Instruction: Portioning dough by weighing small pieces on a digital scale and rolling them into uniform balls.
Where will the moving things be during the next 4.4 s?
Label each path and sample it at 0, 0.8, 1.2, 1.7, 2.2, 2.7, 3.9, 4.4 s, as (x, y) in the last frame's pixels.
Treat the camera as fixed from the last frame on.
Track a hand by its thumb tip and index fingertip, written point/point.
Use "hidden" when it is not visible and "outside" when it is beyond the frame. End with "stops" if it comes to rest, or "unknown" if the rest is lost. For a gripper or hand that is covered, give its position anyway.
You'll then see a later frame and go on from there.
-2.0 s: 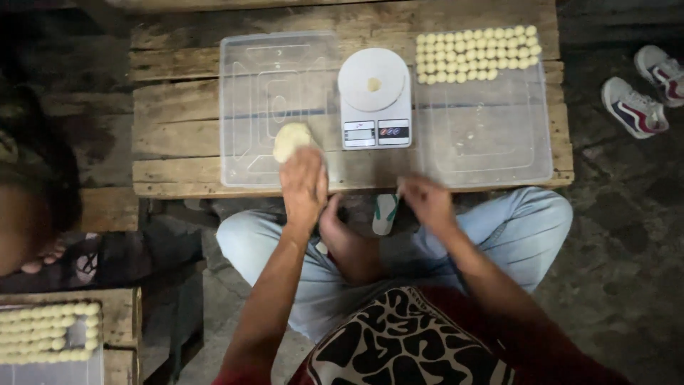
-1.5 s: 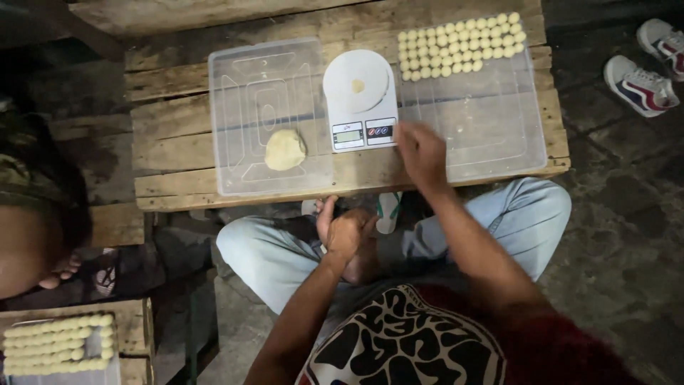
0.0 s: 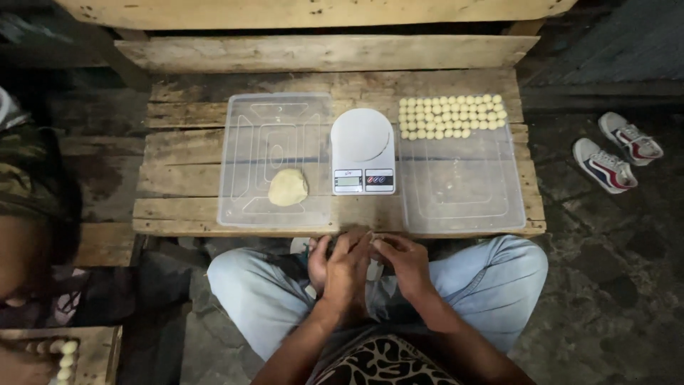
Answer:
small dough piece: (371, 237) (371, 257) (366, 259) hidden hidden hidden hidden (478, 164)
left hand: (366, 250)/(362, 234) (368, 256)/(371, 245) (355, 225)/(360, 222) (321, 241)/(326, 237) (325, 236)/(340, 220) (323, 223)/(348, 199) (379, 191)/(399, 196) (331, 228)/(342, 229)
right hand: (376, 240)/(380, 237) (380, 254)/(374, 251) (370, 262)/(374, 252) (340, 271)/(336, 250) (342, 243)/(342, 213) (327, 275)/(322, 241) (416, 203)/(393, 198) (504, 151)/(483, 152)

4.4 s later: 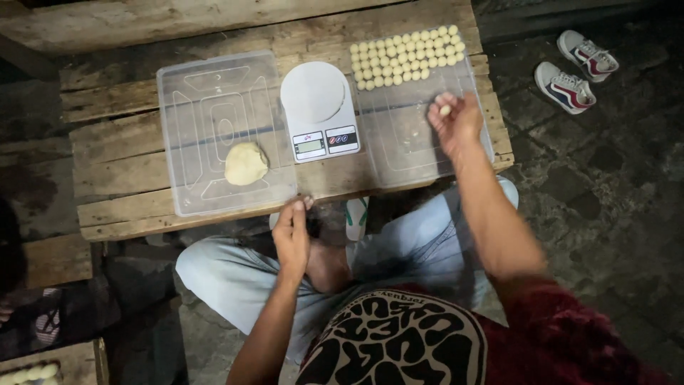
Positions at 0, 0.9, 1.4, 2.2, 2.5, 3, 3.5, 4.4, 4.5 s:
small dough piece: (445, 110) (434, 66) stops
small dough piece: hidden hidden hidden hidden hidden (272, 167) (287, 155) (315, 90) (315, 90)
left hand: (300, 203)/(312, 202) (292, 213)/(304, 219) (288, 204)/(281, 196) (301, 205)/(282, 185) (302, 205)/(284, 185) (297, 210)/(281, 185) stops
right hand: (470, 92)/(448, 96) (468, 70)/(453, 75) (464, 72)/(454, 72) (268, 171)/(253, 146) (264, 167)/(257, 151) (268, 175)/(266, 165) (288, 163)/(288, 150) (323, 86)/(319, 78) (310, 101)/(307, 94)

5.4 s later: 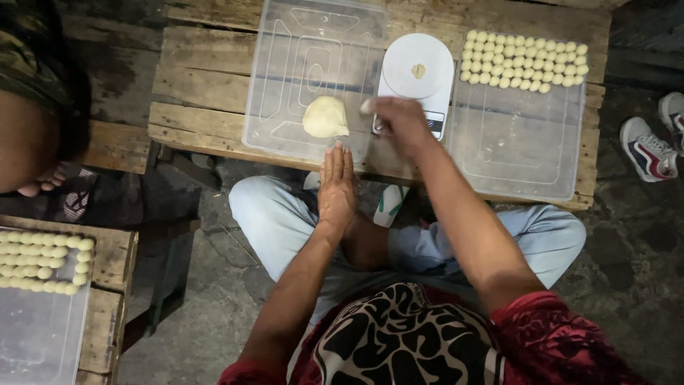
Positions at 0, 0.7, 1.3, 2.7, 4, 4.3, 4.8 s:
left hand: (349, 181)/(347, 150) (351, 181)/(347, 151) (356, 182)/(348, 152) (355, 181)/(347, 150) (357, 182)/(347, 149) (353, 183)/(347, 151) (373, 156)/(372, 152)
right hand: (371, 106)/(371, 102) (424, 68)/(427, 66) (463, 156)/(462, 154) (432, 82)/(431, 80) (427, 77)/(424, 73) (421, 76)/(427, 78) (425, 178)/(423, 183)

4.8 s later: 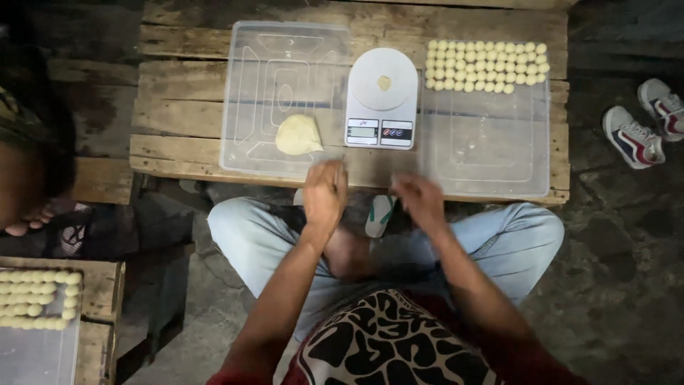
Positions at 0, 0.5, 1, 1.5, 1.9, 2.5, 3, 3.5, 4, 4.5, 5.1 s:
small dough piece: (384, 82) (383, 88) (387, 87) (387, 93) (386, 92) (371, 85) (404, 198) (412, 208) (412, 211) (411, 210) hidden
left hand: (345, 167)/(344, 163) (383, 88)/(371, 74) (384, 95)/(379, 90) (383, 97)/(385, 89) (385, 99)/(385, 85) (371, 89)/(368, 88) (403, 203)/(403, 189) (398, 170)/(399, 150) (384, 101)/(354, 72) (383, 104)/(360, 76) (390, 177)/(398, 179)
right hand: (400, 183)/(399, 188) (402, 211)/(397, 210) (401, 233)/(397, 230) (406, 221)/(398, 220) (409, 212)/(401, 214) (409, 213)/(401, 211) (410, 206)/(407, 196) (420, 209)/(414, 204) (417, 211)/(412, 210) (416, 210)/(412, 208) (398, 216)/(416, 183)

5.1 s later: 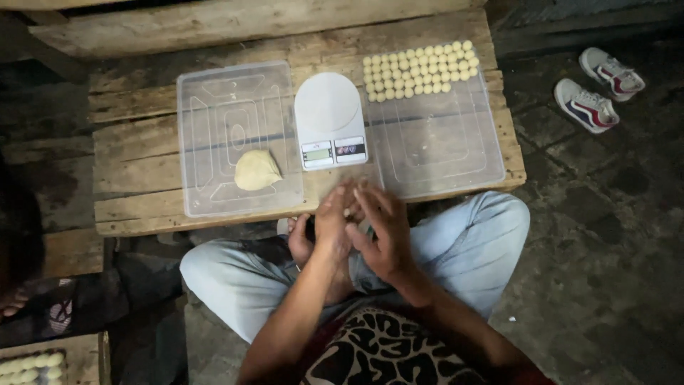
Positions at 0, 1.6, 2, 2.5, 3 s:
left hand: (342, 189)/(352, 189) (300, 205)/(318, 185) (317, 220)/(300, 208) (298, 217)/(336, 193) (337, 223)/(346, 216)
right hand: (347, 225)/(353, 190) (305, 278)/(289, 238) (303, 263)/(299, 228) (324, 235)/(315, 201) (321, 235)/(313, 192)

